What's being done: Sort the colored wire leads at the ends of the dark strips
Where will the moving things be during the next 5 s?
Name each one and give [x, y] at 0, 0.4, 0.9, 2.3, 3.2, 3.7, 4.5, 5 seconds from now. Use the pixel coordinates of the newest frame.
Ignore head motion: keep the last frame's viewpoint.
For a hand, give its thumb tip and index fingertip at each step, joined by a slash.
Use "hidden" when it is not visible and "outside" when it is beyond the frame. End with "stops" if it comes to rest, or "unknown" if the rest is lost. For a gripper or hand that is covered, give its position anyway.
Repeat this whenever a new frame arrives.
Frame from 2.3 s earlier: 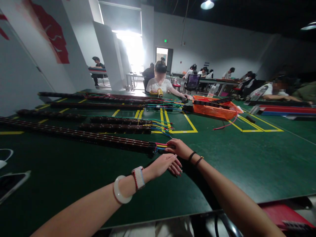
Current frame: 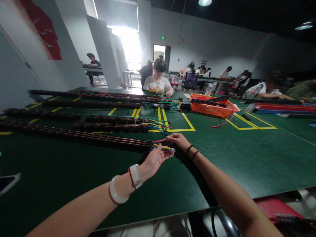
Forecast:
left hand: [163, 144]/[170, 148] [163, 144]/[170, 147] [162, 143]/[170, 148] [164, 146]/[170, 148] [169, 148]/[175, 155] [173, 151]/[177, 160] [173, 151]/[177, 160] [165, 144]/[170, 146]
right hand: [166, 138]/[168, 141] [166, 140]/[168, 143] [171, 151]/[177, 155] [169, 145]/[175, 149] [169, 148]/[175, 153] [167, 148]/[177, 152] [163, 148]/[163, 138] [163, 146]/[165, 145]

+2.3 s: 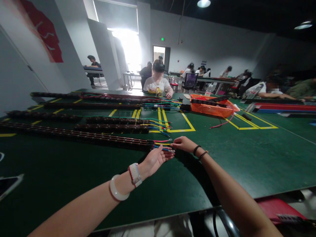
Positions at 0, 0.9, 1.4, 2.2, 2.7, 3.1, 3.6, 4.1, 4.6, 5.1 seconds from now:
left hand: [164, 146]/[171, 149] [169, 149]/[176, 156] [173, 151]/[178, 160] [174, 152]/[178, 160] [165, 144]/[171, 146] [162, 143]/[164, 145] [161, 143]/[167, 144] [161, 143]/[169, 145] stops
right hand: [170, 145]/[175, 149] [169, 148]/[176, 153] [168, 148]/[178, 153] [163, 148]/[163, 138] [164, 147]/[165, 145] [164, 147]/[166, 149] [167, 151]/[166, 144] [169, 146]/[172, 147] [168, 137]/[168, 140] [167, 139]/[171, 145]

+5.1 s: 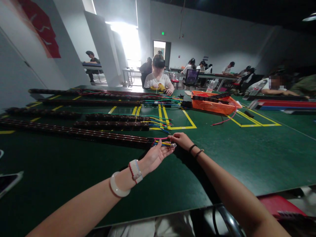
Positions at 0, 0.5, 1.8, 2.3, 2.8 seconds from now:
left hand: [163, 140]/[171, 142] [162, 140]/[171, 143] [162, 140]/[171, 144] [176, 148]/[180, 162] [175, 148]/[179, 161]
right hand: [168, 137]/[172, 142] [170, 145]/[177, 149] [171, 145]/[176, 152] [169, 148]/[176, 154] [172, 139]/[178, 148]

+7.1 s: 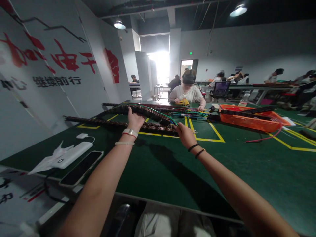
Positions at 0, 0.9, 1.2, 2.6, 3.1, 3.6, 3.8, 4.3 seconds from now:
long black strip with loose green wire and colored leads: [134, 109] [129, 118] [129, 124] [127, 136] [125, 137] [126, 138] [125, 137] [128, 135]
left hand: [129, 106]/[138, 103] [128, 116]/[137, 112] [129, 120]/[137, 117] [137, 135]/[144, 136] [157, 152]/[161, 153] [191, 160]/[197, 166] [196, 159]/[202, 166] [189, 153]/[196, 157]
right hand: [175, 127]/[176, 128] [175, 145]/[174, 146] [175, 147]/[174, 148] [180, 146]/[179, 145] [180, 149]/[179, 148] [182, 153]/[183, 155] [182, 154]/[184, 157] [185, 154]/[186, 156]

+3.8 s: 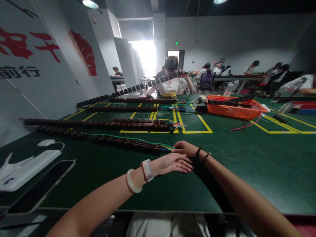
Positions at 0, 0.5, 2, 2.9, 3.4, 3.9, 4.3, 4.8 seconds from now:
long black strip with loose green wire and colored leads: [101, 140] [104, 136] [109, 136] stops
left hand: [186, 155]/[192, 162] [178, 149]/[185, 153] [171, 145]/[175, 147] [173, 146]/[178, 147] [174, 148]/[178, 148] [174, 148]/[177, 147] [174, 148]/[178, 149] [174, 148]/[178, 150]
right hand: [171, 151]/[173, 153] [174, 150]/[175, 152] [177, 156]/[175, 151] [184, 141]/[181, 142] [182, 142]/[181, 142] [179, 152]/[181, 152] [177, 145]/[181, 147] [177, 144]/[181, 145]

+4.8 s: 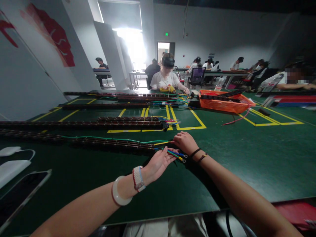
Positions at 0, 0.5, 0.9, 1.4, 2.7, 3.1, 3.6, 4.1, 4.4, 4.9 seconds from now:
left hand: [168, 147]/[173, 149] [169, 148]/[171, 149] [169, 147]/[173, 149] [169, 148]/[175, 153] [178, 154]/[184, 171] [180, 158]/[185, 175] [181, 157]/[186, 176] [181, 157]/[186, 175] [180, 155]/[185, 173] [168, 145]/[173, 149]
right hand: [171, 142]/[176, 143] [174, 158]/[178, 153] [175, 150]/[179, 151] [175, 147]/[180, 147] [174, 153]/[182, 156] [172, 156]/[182, 158] [175, 139]/[175, 133] [166, 152]/[168, 150] [167, 154]/[169, 153] [169, 150]/[170, 152]

